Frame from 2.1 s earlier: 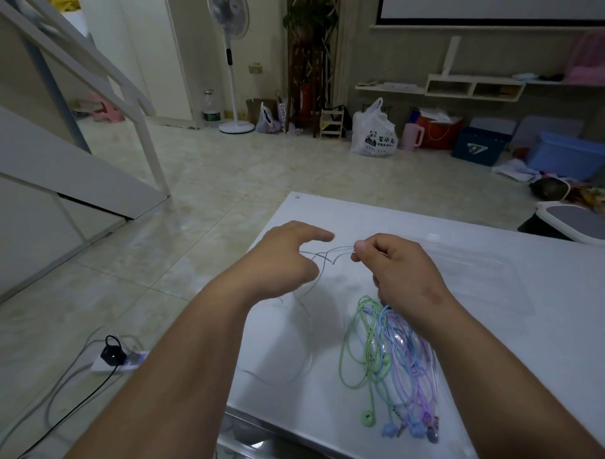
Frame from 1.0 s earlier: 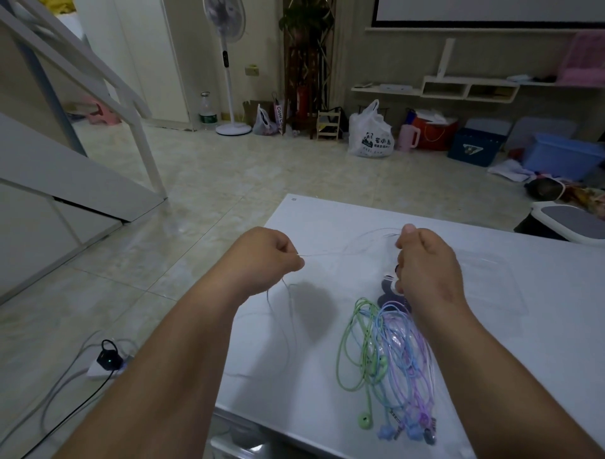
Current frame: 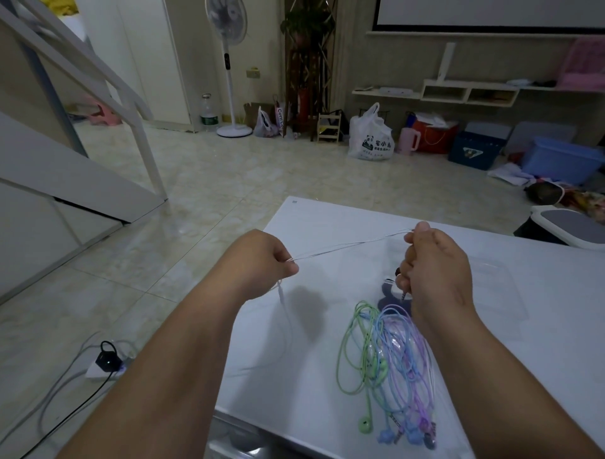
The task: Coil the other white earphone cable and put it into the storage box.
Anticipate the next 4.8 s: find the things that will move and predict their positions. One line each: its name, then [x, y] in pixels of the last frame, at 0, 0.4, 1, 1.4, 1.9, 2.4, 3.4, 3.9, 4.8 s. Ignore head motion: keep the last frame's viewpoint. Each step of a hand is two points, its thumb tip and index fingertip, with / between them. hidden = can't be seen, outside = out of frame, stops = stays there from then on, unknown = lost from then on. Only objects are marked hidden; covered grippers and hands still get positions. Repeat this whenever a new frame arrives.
white earphone cable: [326, 252] [314, 249] [299, 244] [303, 257] [312, 252] [313, 251] [318, 240] [310, 249] [300, 260]
left hand: [297, 263]/[291, 268] [308, 237]/[307, 244] [272, 200]/[279, 217] [296, 216]/[300, 226] [303, 216]/[306, 224] [275, 228]/[281, 225] [276, 193]/[286, 183] [248, 197]/[264, 198] [250, 197]/[261, 187]
right hand: [422, 223]/[404, 242] [359, 262]/[348, 273] [312, 289]/[309, 296] [322, 278]/[316, 285] [305, 281]/[305, 289] [338, 276]/[341, 294] [346, 277]/[361, 304] [348, 278]/[366, 308] [338, 287]/[355, 314]

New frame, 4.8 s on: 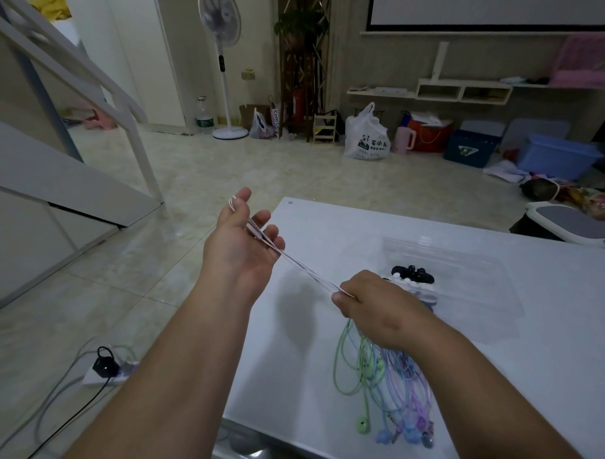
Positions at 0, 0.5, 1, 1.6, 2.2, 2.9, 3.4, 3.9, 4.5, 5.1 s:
white earphone cable: [295, 261] [296, 264] [285, 256] [317, 282] [332, 297] [364, 255] [360, 270] [333, 280] [331, 272] [328, 286]
left hand: [243, 199]/[254, 189] [231, 206]/[240, 205] [204, 190]/[237, 186] [284, 224]/[282, 242] [334, 249]/[324, 270] [332, 260]/[335, 243] [329, 267]/[338, 266] [304, 257]/[321, 256] [304, 254]/[319, 252] [298, 258]/[317, 256]
right hand: [333, 288]/[350, 314] [321, 297]/[356, 313] [333, 289]/[331, 309] [354, 253]/[345, 248] [343, 254]/[339, 262] [388, 249]/[393, 251] [394, 254]/[398, 252] [346, 281]/[342, 308] [345, 265]/[372, 302] [344, 305]/[336, 327]

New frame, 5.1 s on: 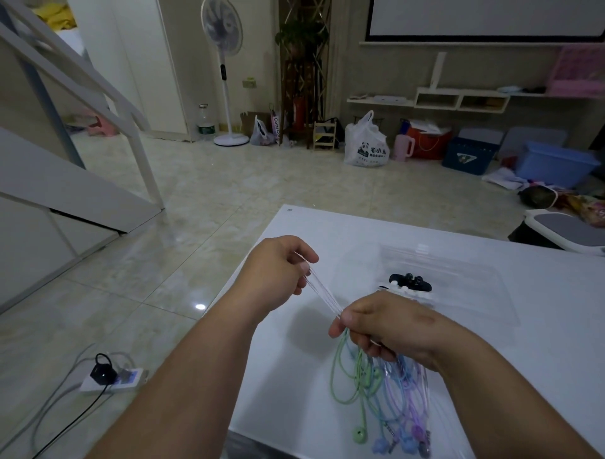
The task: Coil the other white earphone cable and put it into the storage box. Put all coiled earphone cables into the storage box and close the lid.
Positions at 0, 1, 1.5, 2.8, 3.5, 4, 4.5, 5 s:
white earphone cable: [325, 294] [353, 263] [355, 294] [341, 373] [350, 383] [359, 393] [373, 401] [372, 376]
bundle of colored earphone cables: [382, 393] [382, 393] [382, 393] [382, 393] [382, 393] [388, 380] [390, 371] [390, 352]
left hand: [296, 266]/[314, 264] [343, 270]/[370, 259] [342, 265]/[361, 258] [331, 333]/[347, 329] [342, 348]/[355, 350] [376, 354]/[367, 355] [366, 357]/[375, 358] [367, 349]/[387, 353]
right hand: [342, 313]/[333, 335] [356, 271]/[351, 292] [356, 293]/[341, 305] [454, 359]/[466, 341] [434, 347]/[437, 346] [400, 361]/[402, 354] [383, 387]/[396, 371] [399, 366]/[398, 347]

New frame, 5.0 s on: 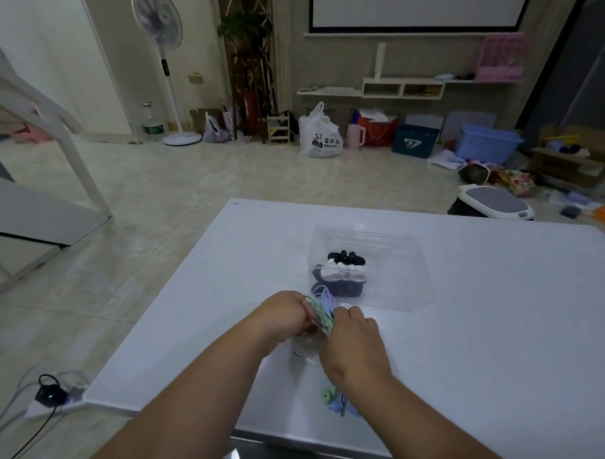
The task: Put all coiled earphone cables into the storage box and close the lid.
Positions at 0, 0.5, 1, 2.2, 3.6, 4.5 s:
white earphone cable: [308, 345] [312, 369] [317, 363] [329, 361] hidden hidden
bundle of colored earphone cables: [324, 322] [324, 322] [322, 319] [334, 326] [359, 293] [371, 215]
left hand: [302, 322]/[318, 322] [293, 329]/[310, 330] [307, 328]/[296, 300] [318, 324]/[323, 310] [334, 286]/[327, 284] [345, 225]/[342, 227]
right hand: [332, 332]/[333, 316] [318, 332]/[342, 311] [335, 335]/[333, 325] [338, 339]/[344, 318] [365, 308]/[364, 315] [380, 226]/[376, 230]

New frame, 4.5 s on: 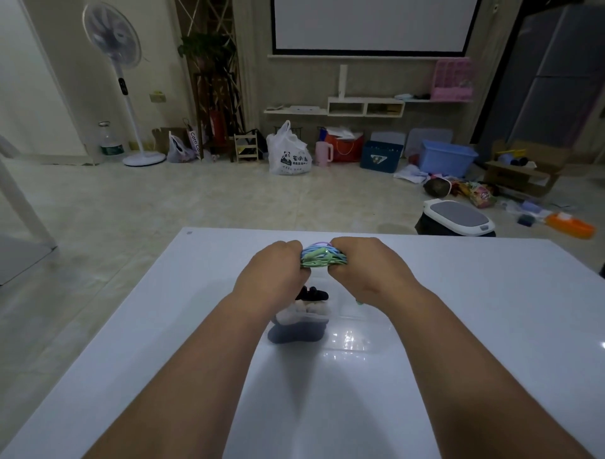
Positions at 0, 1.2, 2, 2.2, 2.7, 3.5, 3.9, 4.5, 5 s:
bundle of colored earphone cables: [321, 255] [315, 277] [307, 299] [306, 296] [284, 357] stops
clear plastic storage box with lid: [331, 312] [331, 312] [331, 312] [331, 312] [331, 312] [313, 328] [306, 376] [305, 342] [309, 335]
left hand: [301, 260]/[297, 262] [308, 295]/[319, 282] [294, 295]/[299, 294] [291, 295]/[297, 294] [288, 267]/[298, 270] [255, 286]/[265, 272] [244, 324]/[256, 307] [253, 298]/[237, 266] [213, 245]/[252, 272]
right hand: [338, 261]/[333, 266] [330, 298]/[321, 304] [324, 299]/[316, 302] [325, 296]/[323, 301] [331, 270]/[326, 276] [369, 273]/[368, 301] [364, 327]/[364, 302] [354, 301]/[366, 275] [411, 260]/[375, 288]

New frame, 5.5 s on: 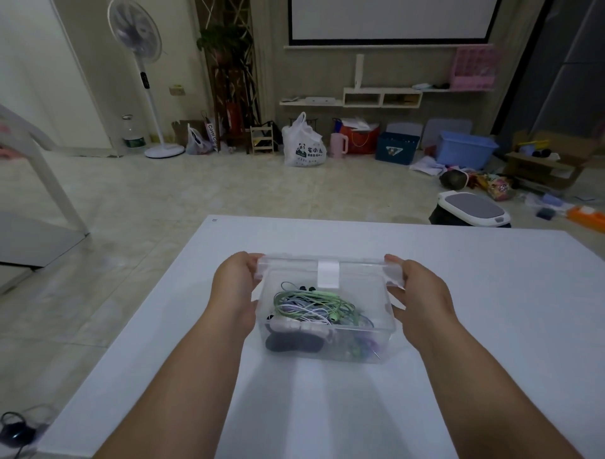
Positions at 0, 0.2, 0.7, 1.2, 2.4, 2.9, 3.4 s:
clear plastic storage box with lid: [327, 308] [327, 308] [326, 299] [327, 294] [324, 293] stops
left hand: [257, 269]/[269, 259] [256, 262]/[260, 262] [280, 275]/[272, 264] [324, 311]/[300, 266] [270, 285]/[282, 276] [276, 273]/[275, 251] [282, 253]/[275, 237]
right hand: [392, 266]/[382, 263] [387, 257]/[378, 261] [376, 278]/[382, 255] [325, 318]/[357, 256] [379, 278]/[379, 253] [376, 271]/[375, 255] [370, 258]/[366, 242]

